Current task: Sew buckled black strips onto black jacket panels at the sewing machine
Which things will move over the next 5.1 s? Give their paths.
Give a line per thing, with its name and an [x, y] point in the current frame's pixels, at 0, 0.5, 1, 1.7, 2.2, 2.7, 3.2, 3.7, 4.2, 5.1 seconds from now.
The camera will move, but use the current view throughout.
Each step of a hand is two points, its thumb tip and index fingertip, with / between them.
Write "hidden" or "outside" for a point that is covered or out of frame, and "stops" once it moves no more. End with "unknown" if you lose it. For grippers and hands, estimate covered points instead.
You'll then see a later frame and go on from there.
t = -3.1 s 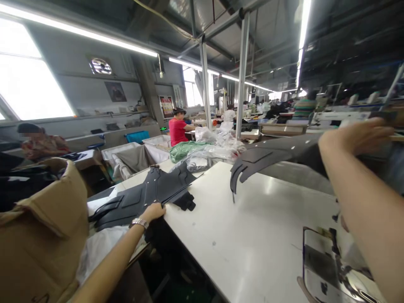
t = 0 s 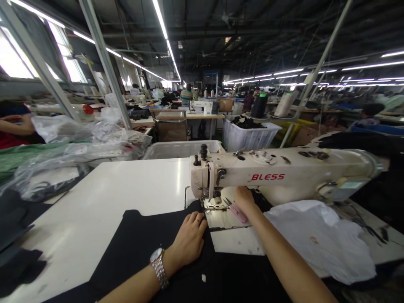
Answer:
short black strip: hidden [234, 192] [215, 236] [213, 236] [212, 235] [212, 235] [207, 225] [201, 216] stops
small gold buckle: hidden hidden hidden hidden hidden [312, 242] [219, 223] [204, 217] [203, 214] [200, 217]
left hand: [199, 238]/[207, 227] [201, 233]/[213, 224] [211, 234]/[211, 235] [212, 234]/[210, 236] [211, 235]/[209, 236] [211, 235]/[209, 235] [204, 223]/[202, 224] [200, 217]/[198, 218] [200, 216]/[198, 217] [198, 220]/[197, 221]
right hand: [229, 192]/[232, 191] [229, 192]/[231, 192] [234, 234]/[234, 234] [316, 239]/[312, 241] unknown

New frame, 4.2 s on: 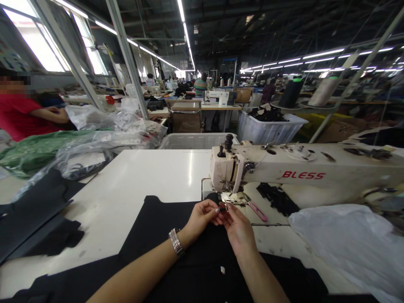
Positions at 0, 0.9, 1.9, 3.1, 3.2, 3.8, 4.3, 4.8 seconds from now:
black jacket panel: [196, 269] [196, 269] [196, 269] [196, 269] [196, 269] [196, 270] [193, 258] [193, 256]
small gold buckle: [224, 209] [221, 211] [216, 208] [218, 212] hidden hidden hidden hidden
left hand: [222, 210]/[218, 211] [220, 215]/[217, 215] [217, 210]/[211, 210] [219, 213]/[214, 208] [220, 217]/[219, 213] [219, 219]/[225, 216] [220, 205]/[222, 207] [216, 204]/[222, 205]
right hand: [226, 204]/[227, 205] [221, 211]/[223, 210] [219, 213]/[219, 209] [222, 210]/[221, 214] [224, 209]/[223, 215] [226, 210]/[225, 219] [231, 260]/[230, 240] [232, 262]/[230, 240]

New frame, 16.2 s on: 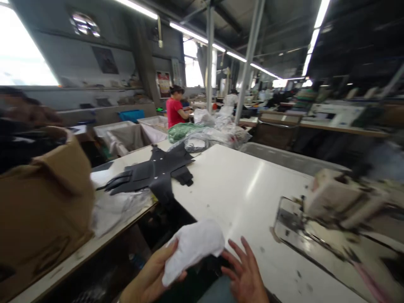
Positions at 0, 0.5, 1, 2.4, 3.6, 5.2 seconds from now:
white paper packet of gold buckles: [193, 247] outside outside outside outside outside
left hand: [181, 238]/[189, 236] outside [392, 292]/[382, 286] outside outside outside

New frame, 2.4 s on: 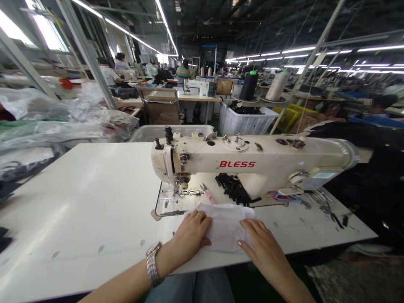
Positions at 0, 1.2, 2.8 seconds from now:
white paper cover sheet: hidden [224, 219] [296, 223]
left hand: [209, 241]/[212, 225] [198, 234]/[207, 229] [203, 249]/[209, 255]
right hand: [242, 240]/[237, 224] [242, 215]/[240, 219] [299, 222]/[302, 210]

